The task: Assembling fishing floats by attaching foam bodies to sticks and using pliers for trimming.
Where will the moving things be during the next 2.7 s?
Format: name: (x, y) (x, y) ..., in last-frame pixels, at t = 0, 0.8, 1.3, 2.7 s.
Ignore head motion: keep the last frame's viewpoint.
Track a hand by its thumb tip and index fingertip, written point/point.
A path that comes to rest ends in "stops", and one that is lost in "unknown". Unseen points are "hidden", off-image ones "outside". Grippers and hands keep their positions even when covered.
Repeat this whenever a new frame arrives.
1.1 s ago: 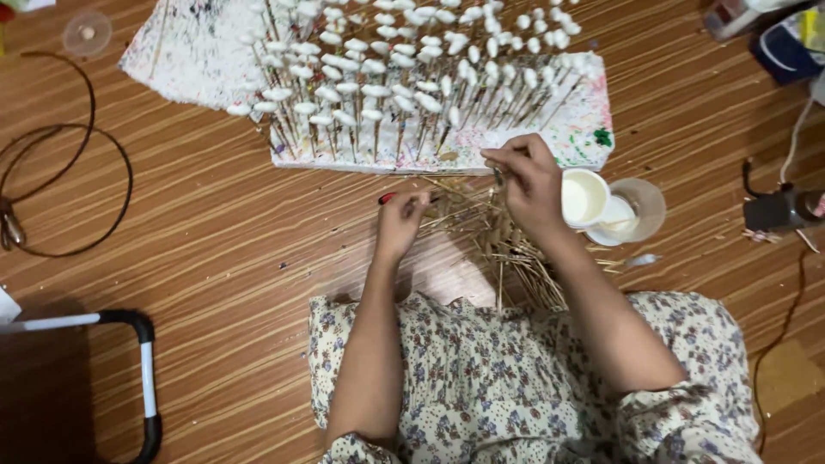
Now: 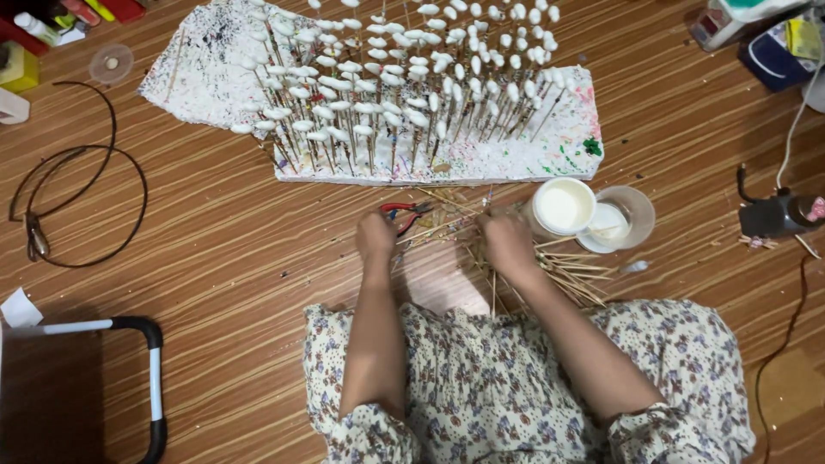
small dark blue float piece: hidden (430, 233) (448, 223) (462, 192)
left hand: (383, 222)/(385, 219) (425, 234)/(426, 224) (396, 247)/(397, 248) (433, 208)/(443, 196)
right hand: (487, 235)/(480, 225) (437, 228)/(432, 224) (457, 227)/(453, 218) (469, 201)/(466, 185)

